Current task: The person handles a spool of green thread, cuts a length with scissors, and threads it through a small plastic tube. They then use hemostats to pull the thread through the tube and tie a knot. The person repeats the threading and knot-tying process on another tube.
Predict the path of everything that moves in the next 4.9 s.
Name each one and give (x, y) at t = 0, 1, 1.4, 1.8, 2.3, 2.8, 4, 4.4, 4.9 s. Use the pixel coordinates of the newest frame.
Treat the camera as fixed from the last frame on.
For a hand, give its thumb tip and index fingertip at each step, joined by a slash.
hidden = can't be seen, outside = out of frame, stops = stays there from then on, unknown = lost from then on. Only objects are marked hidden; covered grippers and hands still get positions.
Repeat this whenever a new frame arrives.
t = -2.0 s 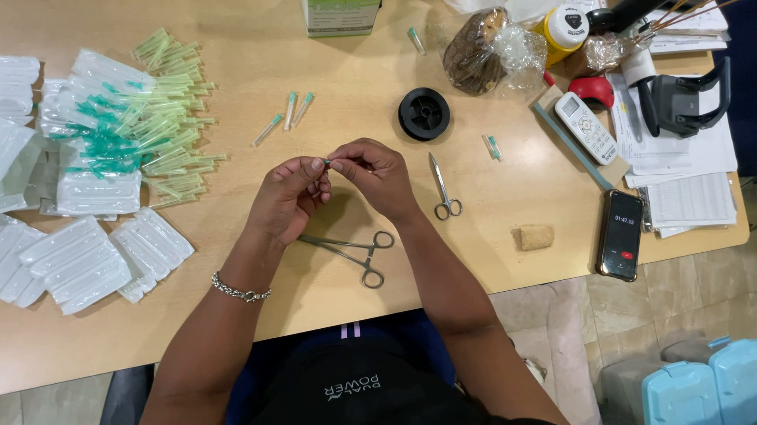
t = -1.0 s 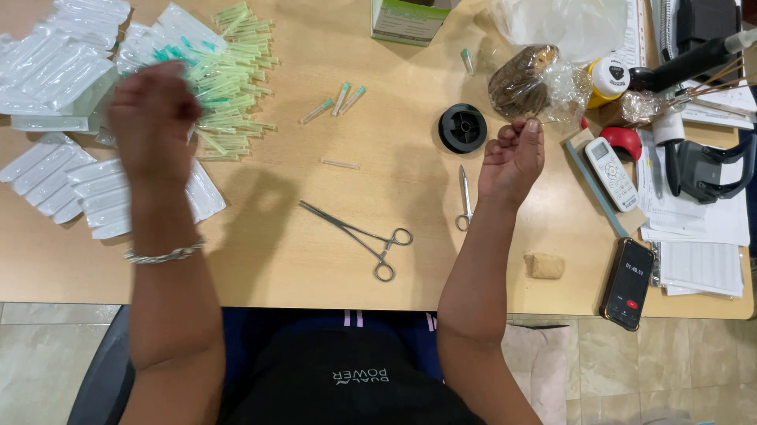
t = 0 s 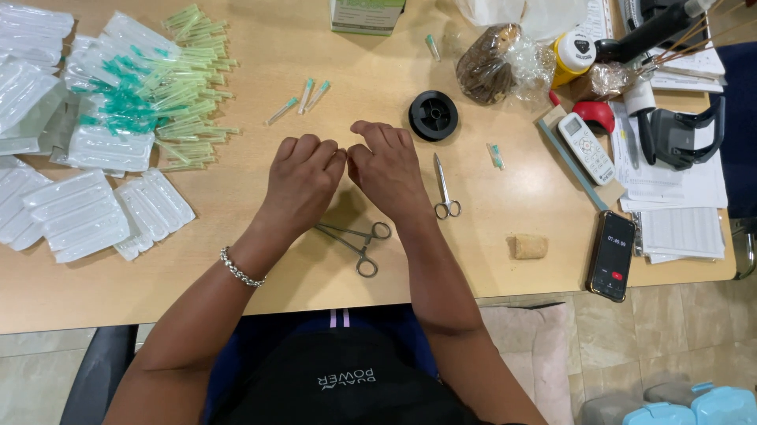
thin needle with thread: hidden (335, 158) (335, 163) (342, 165) (341, 166) (340, 166) (342, 170) (349, 172) (344, 167)
left hand: (339, 160)/(338, 156) (332, 160)/(328, 161) (332, 162)/(331, 165) (337, 169)/(337, 170) (337, 171)/(337, 172) (337, 170)/(337, 171) (340, 168)/(337, 167) (346, 169)/(342, 171) (340, 160)/(337, 166)
right hand: (352, 154)/(360, 158) (338, 159)/(337, 154) (342, 151)/(337, 150) (346, 149)/(343, 151) (343, 152)/(342, 155) (342, 152)/(340, 154) (405, 186)/(411, 179) (441, 212)/(448, 202) (436, 209)/(443, 204)

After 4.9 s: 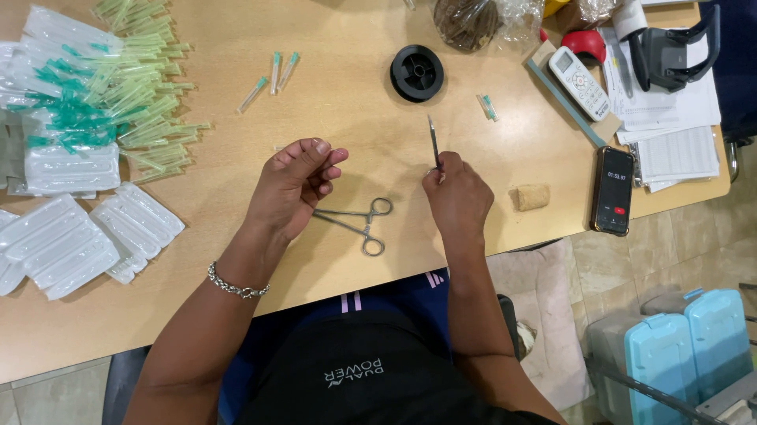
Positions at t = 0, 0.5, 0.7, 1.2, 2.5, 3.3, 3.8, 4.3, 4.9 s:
small steel scissors: (436, 153) (348, 205) (348, 198) (352, 194) (451, 156) stops
thin needle with thread: (332, 148) (336, 149) (340, 153) (341, 152) (333, 152) (339, 160) stops
left hand: (327, 141)/(325, 147) (323, 142)/(326, 148) (329, 146)/(330, 152) (328, 145)/(330, 151) (329, 152)/(332, 148) (342, 164)/(343, 162) stops
right hand: (433, 174)/(440, 167) (325, 243)/(352, 228) (328, 231)/(352, 220) (333, 219)/(350, 215) (362, 145)/(357, 138) (336, 150)/(336, 153) (335, 146)/(332, 150) stops

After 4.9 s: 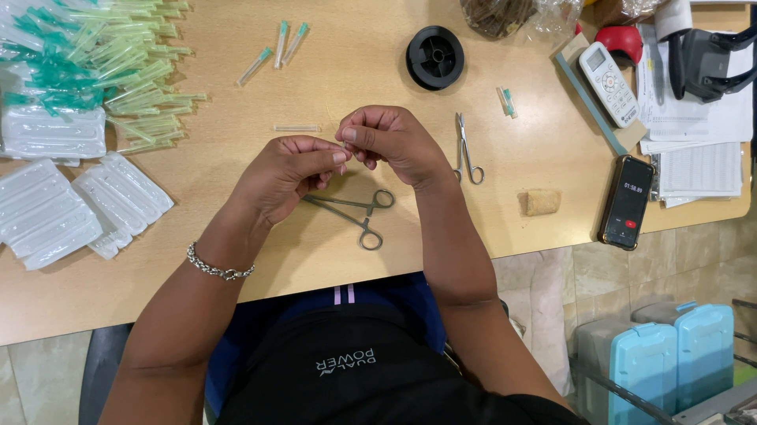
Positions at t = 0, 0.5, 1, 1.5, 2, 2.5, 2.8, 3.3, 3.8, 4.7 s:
long steel hemostat: (350, 209) (350, 209) (350, 209) (350, 209) (350, 209) (350, 209) (346, 219) (382, 203) (361, 189) (360, 185)
thin needle with thread: (344, 151) (344, 151) (344, 152) (349, 159) (350, 160) (336, 145) (331, 136) (316, 120) (352, 150) (354, 158)
left hand: (345, 158)/(346, 153) (344, 159)/(344, 154) (344, 160)/(344, 157) (350, 167)/(349, 160) (348, 170)/(348, 159) (337, 154)/(335, 147) (336, 149)/(334, 141) (324, 137)/(321, 127) (349, 160)/(348, 151) (345, 168)/(348, 159)
right hand: (342, 131)/(344, 136) (342, 130)/(344, 137) (345, 137)/(343, 139) (347, 151)/(351, 150) (346, 148)/(347, 145) (366, 223)/(369, 187) (382, 242)/(379, 202) (383, 261)/(401, 227) (408, 253)/(347, 244) (413, 248)/(354, 246)

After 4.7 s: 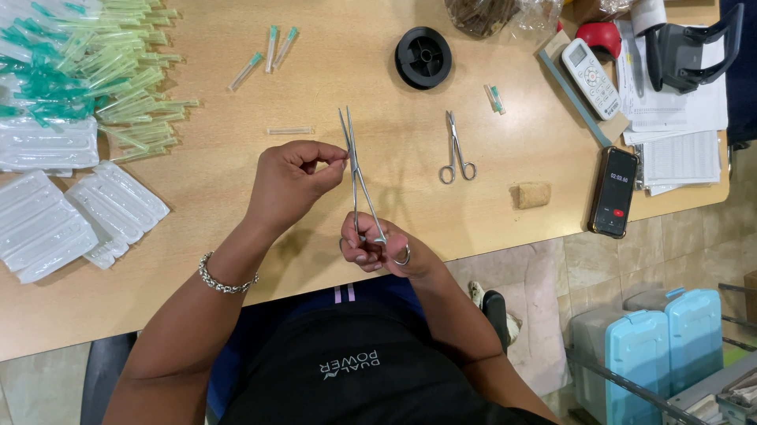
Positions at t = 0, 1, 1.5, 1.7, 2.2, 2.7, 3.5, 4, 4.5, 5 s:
long steel hemostat: (358, 181) (360, 182) (361, 182) (360, 183) (361, 182) (365, 185) (356, 222) (447, 229) (354, 197) (349, 169)
thin needle with thread: (348, 157) (348, 157) (349, 157) (349, 157) (350, 157) (350, 153) (313, 118) (289, 108) (313, 119) (335, 139)
left hand: (340, 168)/(343, 159) (339, 168)/(343, 157) (341, 167)/(345, 157) (341, 167)/(345, 157) (344, 168)/(345, 156) (342, 164)/(344, 154) (316, 127)/(312, 118) (294, 117)/(289, 107) (315, 131)/(313, 123) (333, 147)/(331, 142)
right hand: (410, 243)/(351, 244) (407, 238)/(359, 248) (409, 237)/(359, 248) (399, 239)/(361, 250) (372, 235)/(367, 255) (419, 236)/(353, 252) (417, 281)/(353, 287) (494, 233)/(427, 234) (414, 252)/(355, 271) (414, 215)/(344, 241)

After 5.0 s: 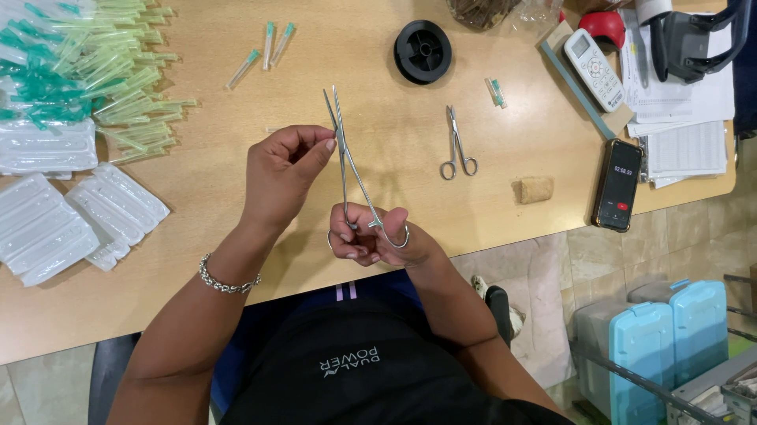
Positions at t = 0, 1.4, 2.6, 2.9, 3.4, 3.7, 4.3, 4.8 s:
long steel hemostat: (349, 165) (360, 168) (375, 203) (376, 203) (376, 205) (375, 204) (422, 154) (417, 141)
thin needle with thread: (335, 136) (333, 139) (339, 149) (338, 150) (340, 150) (340, 150) (274, 99) (295, 113)
left hand: (333, 144)/(331, 139) (330, 148)/(331, 138) (336, 163)/(336, 151) (336, 163)/(337, 152) (338, 165)/(339, 151) (338, 164)/(338, 151) (281, 114)/(285, 102) (297, 123)/(302, 116)
right hand: (415, 211)/(346, 238) (416, 214)/(359, 240) (387, 268)/(403, 260) (386, 268)/(406, 259) (382, 267)/(405, 261) (380, 267)/(401, 261) (428, 211)/(437, 197) (417, 178)/(435, 155)

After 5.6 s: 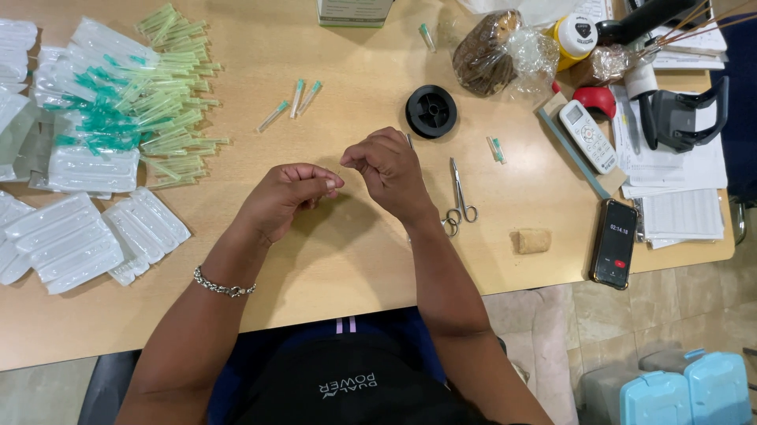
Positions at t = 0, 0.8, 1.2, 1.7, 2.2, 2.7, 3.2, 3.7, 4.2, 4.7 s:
thin needle with thread: (338, 181) (331, 162) (339, 170) (333, 176) (321, 183) (335, 166) (343, 182) (328, 170) stops
left hand: (335, 186)/(339, 183) (315, 162)/(323, 154) (334, 184)/(337, 169) (333, 191)/(336, 174) (317, 165)/(316, 139) (325, 182)/(330, 155) (336, 197)/(343, 173) (323, 173)/(324, 145) stops
right hand: (345, 159)/(344, 163) (336, 167)/(331, 163) (339, 161)/(337, 160) (345, 155)/(341, 156) (329, 178)/(326, 176) (337, 166)/(336, 163) (346, 158)/(344, 157) (332, 173)/(330, 170) (338, 164)/(336, 165) (336, 166)/(335, 167)

